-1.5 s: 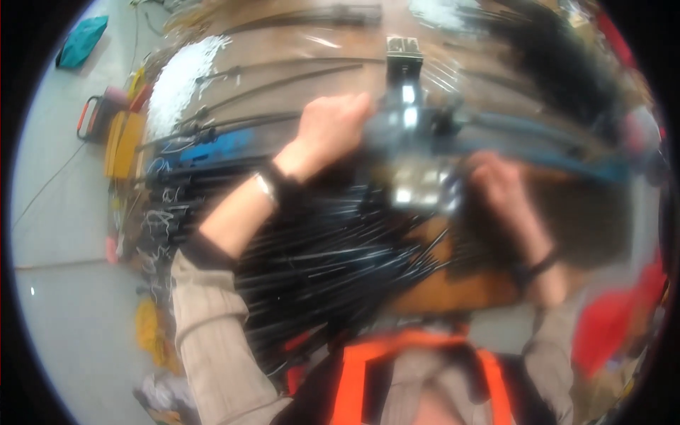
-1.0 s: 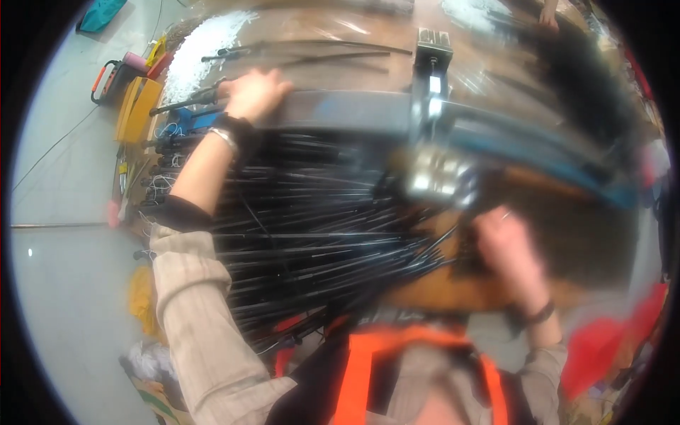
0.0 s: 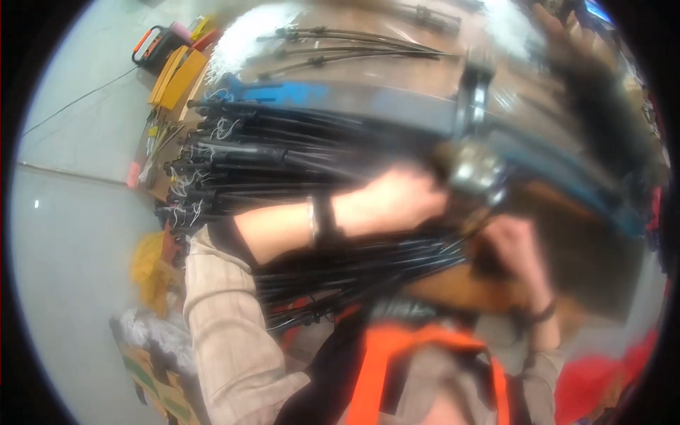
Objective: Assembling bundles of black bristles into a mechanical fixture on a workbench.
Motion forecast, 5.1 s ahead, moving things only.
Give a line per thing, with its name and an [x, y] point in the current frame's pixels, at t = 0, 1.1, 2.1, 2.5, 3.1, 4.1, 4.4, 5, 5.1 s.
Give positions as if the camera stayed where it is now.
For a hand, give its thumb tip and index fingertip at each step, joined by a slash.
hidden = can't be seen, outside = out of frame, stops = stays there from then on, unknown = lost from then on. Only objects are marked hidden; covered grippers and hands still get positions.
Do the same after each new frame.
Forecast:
black umbrella shaft: [356, 183] [584, 203] [516, 141] [385, 12] [310, 57] [340, 44] [344, 41] [342, 71] [349, 63]
long thin coil spring: [484, 225] [577, 240] [554, 189] [523, 69] [432, 49] hidden hidden hidden hidden
left hand: [426, 207]/[420, 200] [539, 192]/[559, 194] [465, 127]/[494, 125] [357, 22]/[360, 10] [307, 70]/[306, 58] [397, 68]/[396, 63] [381, 62]/[380, 58] [388, 88]/[393, 85] [422, 92]/[416, 88]
right hand: [489, 226]/[489, 227] [589, 228]/[600, 219] [548, 189]/[563, 172] [529, 140]/[527, 136] [436, 90]/[437, 87] [569, 158]/[571, 157] [570, 160]/[573, 162] [583, 161]/[586, 164] [588, 169]/[590, 170]

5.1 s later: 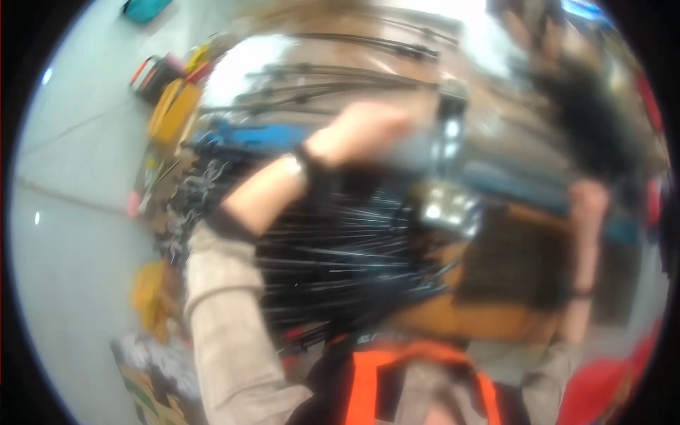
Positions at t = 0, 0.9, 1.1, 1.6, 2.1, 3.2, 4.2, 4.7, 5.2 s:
black umbrella shaft: [324, 115] [340, 127] [363, 125] [332, 125] [321, 92] [339, 112] stops
black umbrella shaft: hidden hidden hidden hidden hidden [324, 244] [484, 178] [524, 189] [487, 160]
long thin coil spring: hidden hidden hidden hidden hidden [477, 259] [551, 244] [585, 250] [566, 242]
left hand: [401, 132]/[395, 128] [415, 139]/[409, 138] [411, 135]/[409, 136] [417, 140]/[409, 142] [362, 103]/[361, 99] [414, 268]/[415, 259] [486, 195]/[504, 193] [526, 207]/[545, 205] [487, 186]/[505, 186]
right hand: [576, 189]/[577, 190] [539, 204]/[541, 188] [518, 219]/[523, 204] [499, 220]/[500, 206] [468, 305]/[474, 281] [480, 263]/[476, 259] [545, 253]/[563, 236] [578, 242]/[596, 230] [553, 243]/[576, 220]

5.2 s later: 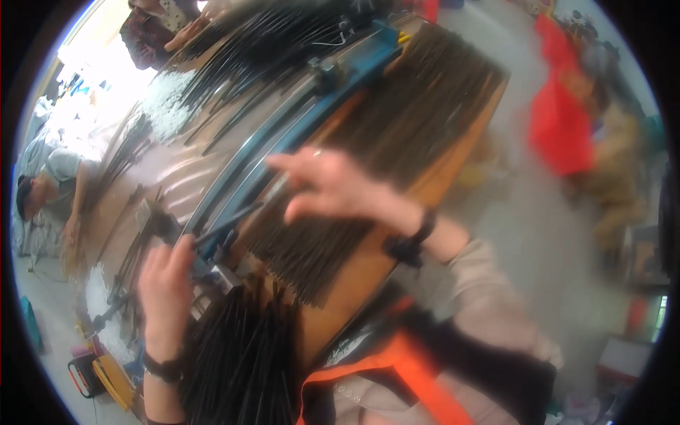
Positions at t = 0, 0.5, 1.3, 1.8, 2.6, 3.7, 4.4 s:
black umbrella shaft: [168, 258] [100, 302] [120, 352] [121, 349] [145, 311] [154, 304] [134, 297]
long thin coil spring: [278, 191] [200, 223] [139, 253] [128, 258] hidden hidden hidden
left hand: [194, 260]/[198, 244] [101, 312]/[95, 304] [123, 353]/[116, 348] [124, 349]/[118, 343] [167, 269]/[165, 270] [169, 272]/[170, 273] [146, 285]/[142, 282]
right hand: [271, 210]/[257, 170] [239, 191]/[239, 185] [175, 274]/[174, 265] [154, 265]/[147, 260] [301, 101]/[297, 98] [255, 228]/[241, 221] [340, 294]/[325, 295]

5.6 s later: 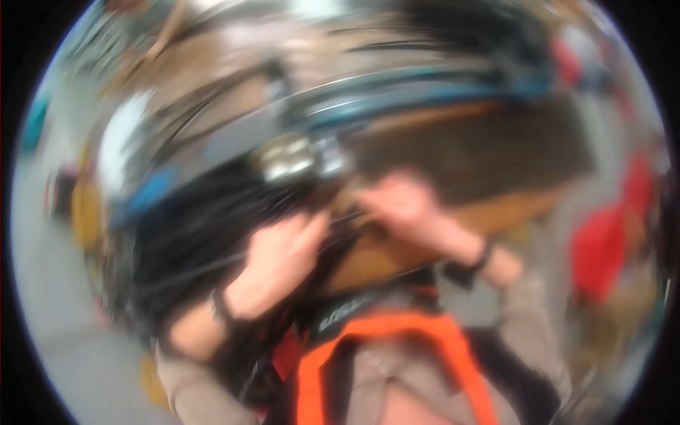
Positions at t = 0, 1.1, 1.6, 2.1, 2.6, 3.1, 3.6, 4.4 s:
black umbrella shaft: [260, 253] [287, 111] [215, 143] [218, 167] [222, 178] [129, 132] [136, 195] [190, 146]
long thin coil spring: [382, 202] [449, 111] [397, 120] [368, 131] [396, 124] [262, 91] [173, 87] hidden
left hand: [321, 231]/[326, 219] [340, 113]/[361, 100] [236, 138]/[257, 113] [234, 173]/[249, 148] [237, 187]/[255, 166] [127, 137]/[126, 125] [129, 198]/[126, 189] [255, 115]/[249, 117]
right hand: [371, 213]/[363, 192] [445, 118]/[458, 96] [414, 116]/[413, 98] [373, 133]/[376, 127] [385, 142]/[390, 121] [382, 95]/[382, 87] [253, 96]/[254, 90] [465, 68]/[467, 67]

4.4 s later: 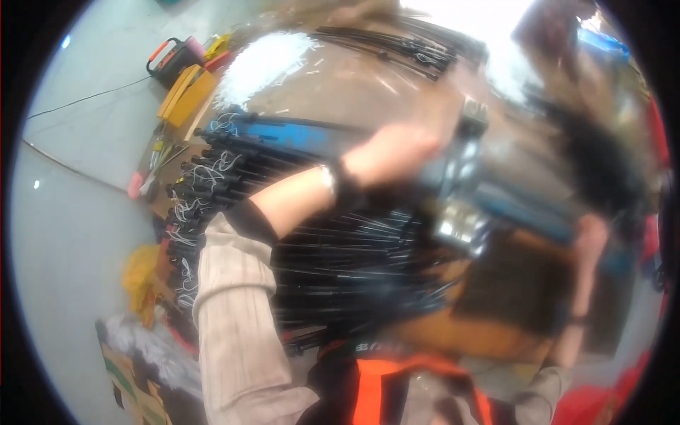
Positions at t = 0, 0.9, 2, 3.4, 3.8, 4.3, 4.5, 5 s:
black umbrella shaft: [345, 130] [350, 141] [344, 105] stops
black umbrella shaft: hidden hidden [336, 186] [400, 249] [485, 191] [529, 211] [514, 202] [455, 179]
long thin coil spring: hidden hidden hidden [495, 274] [547, 254] [574, 267] [574, 265] [548, 251]
left hand: [431, 156]/[423, 153] [428, 151]/[419, 153] [373, 191]/[374, 184] [403, 258]/[426, 247] [496, 207]/[523, 206] [526, 236]/[547, 237] [519, 223]/[542, 223] [473, 192]/[499, 191]
right hand: [583, 220]/[584, 220] [522, 244]/[527, 232] [479, 273]/[489, 271] [483, 270]/[490, 255] [557, 265]/[574, 255] [578, 267]/[593, 261] [565, 264]/[582, 256] [542, 249]/[552, 236]

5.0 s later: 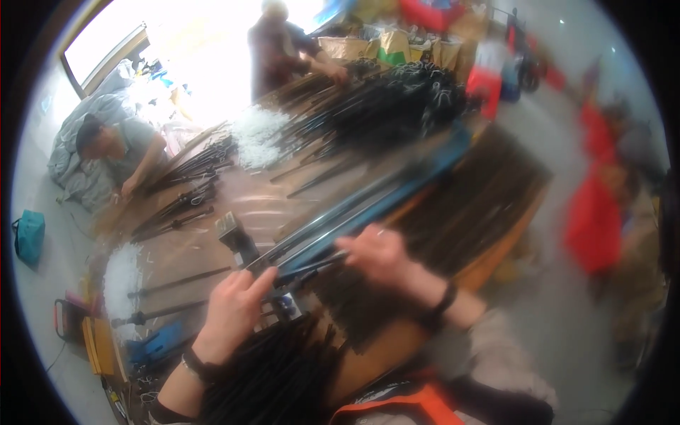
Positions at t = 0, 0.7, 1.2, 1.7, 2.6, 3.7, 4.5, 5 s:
black umbrella shaft: [232, 297] [139, 301] [151, 336] [160, 337] [161, 309] [188, 315] [197, 306] [201, 305]
long thin coil spring: [356, 250] [209, 196] [194, 245] hidden hidden hidden hidden hidden
left hand: [253, 289]/[266, 271] [142, 305]/[137, 293] [152, 338]/[147, 327] [175, 325]/[173, 314] [177, 300]/[176, 290] [233, 281]/[227, 285] [229, 283]/[227, 283] [231, 280]/[229, 276]
right hand: [353, 253]/[343, 241] [260, 245]/[260, 242] [225, 272]/[225, 268] [346, 199]/[344, 200] [306, 231]/[311, 228] [358, 194]/[364, 192] [331, 268]/[322, 256] [323, 287]/[316, 276]

